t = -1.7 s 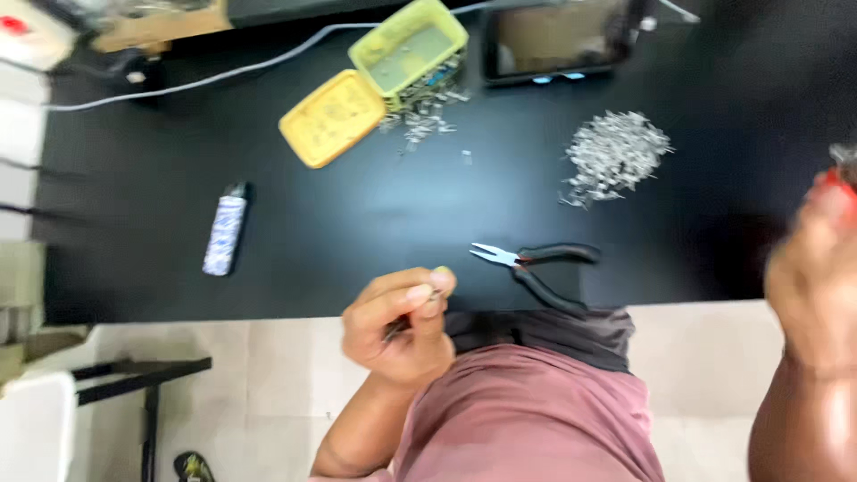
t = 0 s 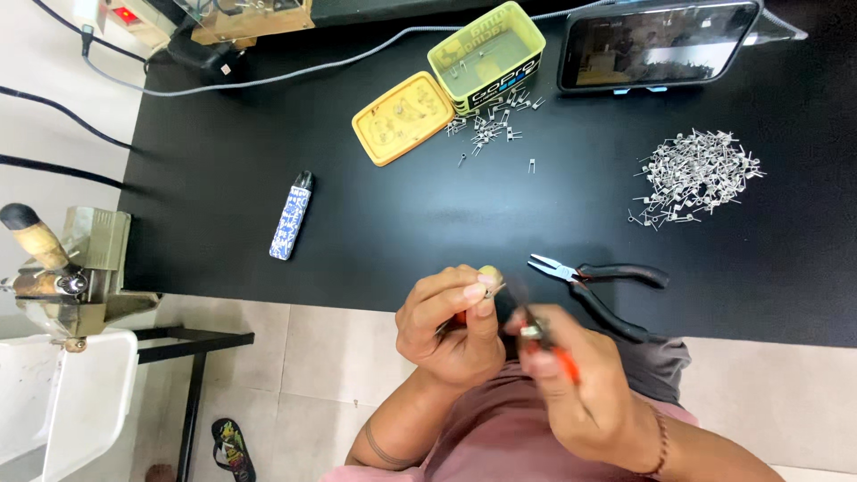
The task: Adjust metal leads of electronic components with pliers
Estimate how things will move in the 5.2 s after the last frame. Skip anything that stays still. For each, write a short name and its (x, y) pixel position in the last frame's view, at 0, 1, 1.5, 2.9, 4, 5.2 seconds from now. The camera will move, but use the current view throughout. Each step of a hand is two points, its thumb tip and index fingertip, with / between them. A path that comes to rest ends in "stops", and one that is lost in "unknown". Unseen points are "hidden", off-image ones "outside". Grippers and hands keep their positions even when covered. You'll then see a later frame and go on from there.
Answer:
red-handled snips: (538, 335) outside (782, 271) stops
black-handled pliers: (589, 283) (589, 283) (613, 275) (616, 270) (584, 275) (600, 281)
yellow-handled rod tool with red collar: (469, 305) (423, 250) (448, 252) (501, 269) (497, 253) (499, 274)
left hand: (481, 299)/(475, 293) (416, 228)/(437, 203) (462, 243)/(475, 229) (529, 256)/(534, 232) (510, 239)/(513, 226) (525, 263)/(539, 246)
right hand: (539, 356)/(511, 329) (832, 243)/outside (621, 299)/(603, 238) (577, 291)/(601, 251) (564, 280)/(559, 250) (578, 285)/(575, 260)

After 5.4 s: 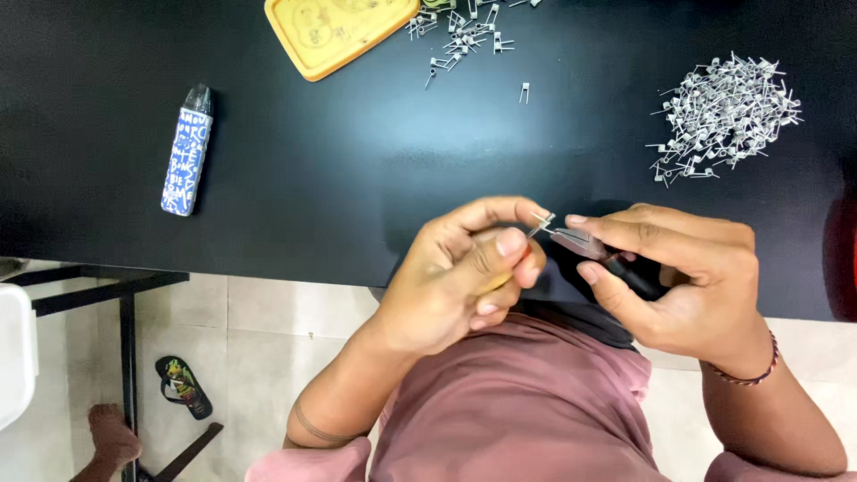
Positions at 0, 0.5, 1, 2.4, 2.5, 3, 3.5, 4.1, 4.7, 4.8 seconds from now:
black-handled pliers: (608, 257) (606, 259) (600, 268) (624, 288) (620, 297) (620, 279) (612, 291) (615, 240) (602, 312) (595, 311)
yellow-handled rod tool with red collar: (501, 270) hidden hidden (495, 292) (501, 340) hidden hidden (476, 270) (434, 278) (434, 276)
small coil with two metal leads: (545, 222) (543, 227) (537, 232) (546, 283) (544, 301) (522, 263) (537, 280) (545, 250) (513, 277) (511, 275)
left hand: (517, 240)/(541, 221) (525, 233)/(549, 220) (521, 225)/(521, 220) (533, 285)/(527, 281) (527, 304)/(533, 298) (505, 259)/(510, 254) (524, 273)/(529, 271) (530, 259)/(530, 222) (493, 270)/(501, 262) (492, 265)/(501, 259)
right hand: (579, 258)/(575, 225) (576, 260)/(573, 228) (574, 276)/(576, 233) (589, 282)/(596, 253) (586, 296)/(583, 264) (588, 275)/(590, 244) (578, 288)/(576, 257) (557, 250)/(580, 232) (580, 311)/(583, 267) (578, 300)/(589, 266)

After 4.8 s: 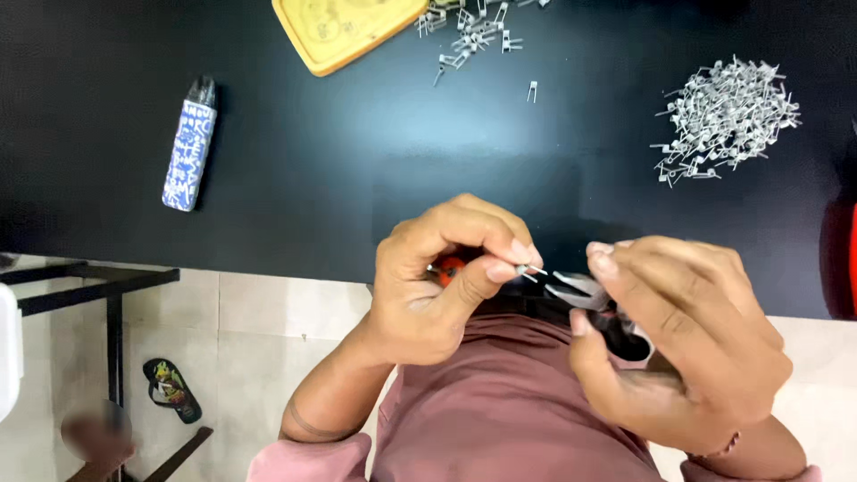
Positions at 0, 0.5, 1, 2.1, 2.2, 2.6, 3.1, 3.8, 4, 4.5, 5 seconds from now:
black-handled pliers: (605, 308) (593, 302) (595, 307) (619, 304) (619, 304) (593, 299) (583, 297) (590, 291) (623, 287) (690, 265) (675, 259)
yellow-handled rod tool with red collar: (449, 272) (461, 270) (467, 270) (461, 255) (462, 256) (469, 257) (468, 249) (472, 246) (472, 248) (457, 248) hidden
small coil with two metal leads: (526, 270) (537, 270) (542, 271) (544, 257) (545, 259) (559, 258) (553, 248) (560, 248) (556, 261) (541, 261) (469, 182)
left hand: (508, 260)/(516, 255) (523, 258)/(527, 256) (531, 260)/(533, 257) (526, 249)/(537, 241) (527, 249)/(541, 243) (534, 251)/(549, 245) (533, 242)/(545, 236) (540, 239)/(550, 236) (545, 251)/(557, 250) (533, 256)/(540, 255) (458, 171)/(471, 173)
right hand: (587, 297)/(600, 263) (584, 280)/(591, 261) (580, 284)/(590, 268) (598, 291)/(636, 271) (596, 290)/(635, 271) (569, 283)/(599, 265) (562, 289)/(587, 266) (569, 277)/(598, 258) (593, 289)/(642, 259) (648, 264)/(704, 242) (638, 261)/(685, 229)

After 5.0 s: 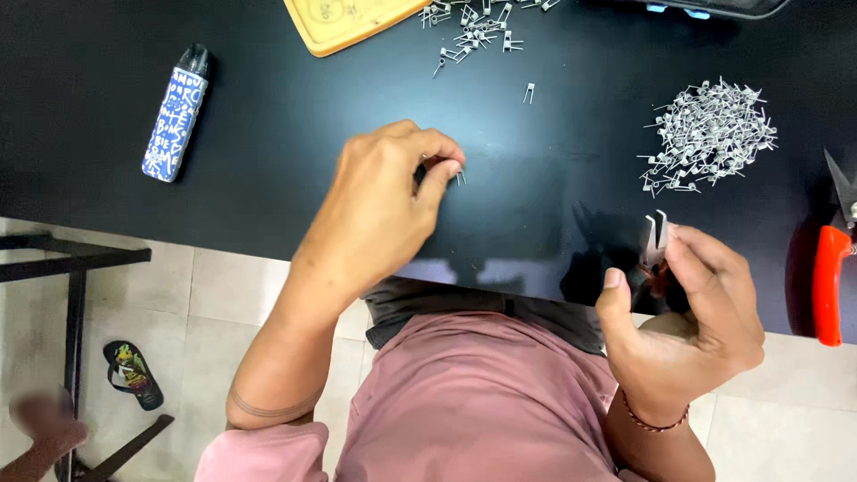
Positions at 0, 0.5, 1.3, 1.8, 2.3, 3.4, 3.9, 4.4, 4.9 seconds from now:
black-handled pliers: (652, 265) (650, 253) (711, 217) (695, 228) (672, 242) (613, 246) (598, 242) (600, 241) (613, 244)
yellow-handled rod tool with red collar: hidden hidden (401, 209) (524, 242) (562, 255) (488, 230) (482, 233) (513, 194) (519, 212)
small coil with two metal leads: hidden hidden hidden hidden (604, 233) (549, 195) (544, 178) (543, 174) (557, 189)
left hand: (451, 163)/(463, 167) (424, 205)/(433, 193) (417, 217)/(442, 168) (528, 249)/(566, 206) (579, 260)/(606, 222) (536, 216)/(551, 183) (525, 186)/(539, 164) (525, 183)/(538, 167) (546, 202)/(551, 182)
right hand: (618, 266)/(664, 237) (617, 256)/(657, 223) (687, 202)/(673, 193) (649, 206)/(647, 209) (584, 237)/(605, 232) (579, 239)/(585, 210) (575, 242)/(575, 209) (579, 240)/(577, 210) (584, 242)/(586, 212)

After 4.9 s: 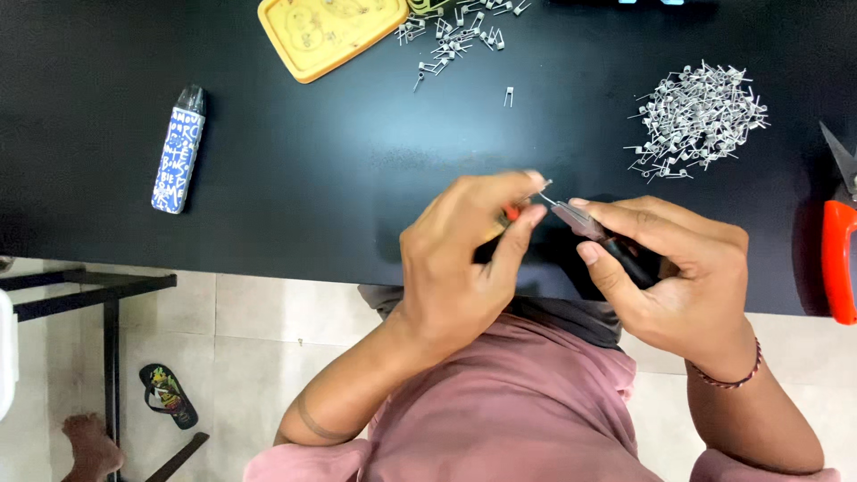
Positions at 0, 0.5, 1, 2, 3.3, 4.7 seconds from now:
black-handled pliers: (607, 241) (610, 244) (614, 243) (602, 254) (628, 293) (605, 276)
yellow-handled rod tool with red collar: (506, 218) (520, 225) (496, 231) hidden (500, 287) (479, 274)
small coil with two metal leads: (544, 191) (548, 206) (552, 199) (543, 225) (548, 274) (543, 257)
left hand: (533, 206)/(534, 187) (525, 228)/(543, 202) (537, 221)/(542, 195) (532, 226)/(551, 216) (541, 277)/(526, 263) (533, 256)/(535, 249)
right hand: (578, 241)/(577, 210) (581, 245)/(581, 218) (585, 241)/(584, 213) (573, 255)/(570, 227) (596, 282)/(611, 253) (574, 277)/(572, 245)

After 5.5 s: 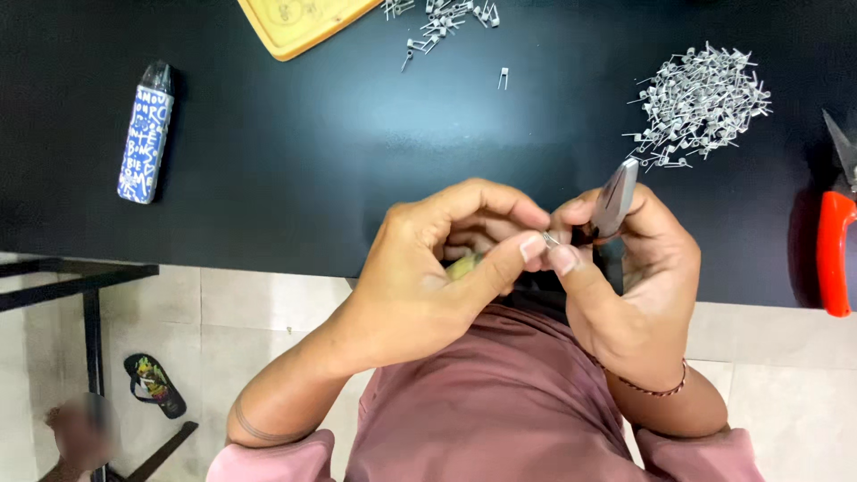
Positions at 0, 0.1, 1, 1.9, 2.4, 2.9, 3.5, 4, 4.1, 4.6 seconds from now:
black-handled pliers: (605, 228) (612, 229) (585, 289) (577, 293) (592, 296) (588, 284) (740, 204) (724, 182) (714, 180) (747, 235)
yellow-handled rod tool with red collar: (465, 265) (459, 257) (449, 254) (454, 253) (455, 246) (467, 239) (454, 189) (449, 200) (450, 201) (576, 265)
small coil with two metal leads: (550, 240) (556, 248) (525, 262) (521, 257) (527, 253) (525, 244) hidden hidden hidden hidden
left hand: (538, 246)/(543, 229) (542, 254)/(552, 227) (515, 255)/(524, 246) (514, 249)/(516, 246) (512, 242)/(515, 239) (521, 236)/(524, 234) (467, 171)/(455, 105) (489, 203)/(486, 165) (490, 204)/(487, 166) (594, 269)/(620, 232)
right hand: (552, 242)/(568, 222) (560, 251)/(574, 229) (572, 270)/(580, 255) (566, 272)/(571, 256) (588, 275)/(593, 260) (581, 267)/(584, 253) (719, 212)/(724, 186) (704, 171)/(705, 166) (690, 170)/(698, 163) (668, 223)/(684, 225)

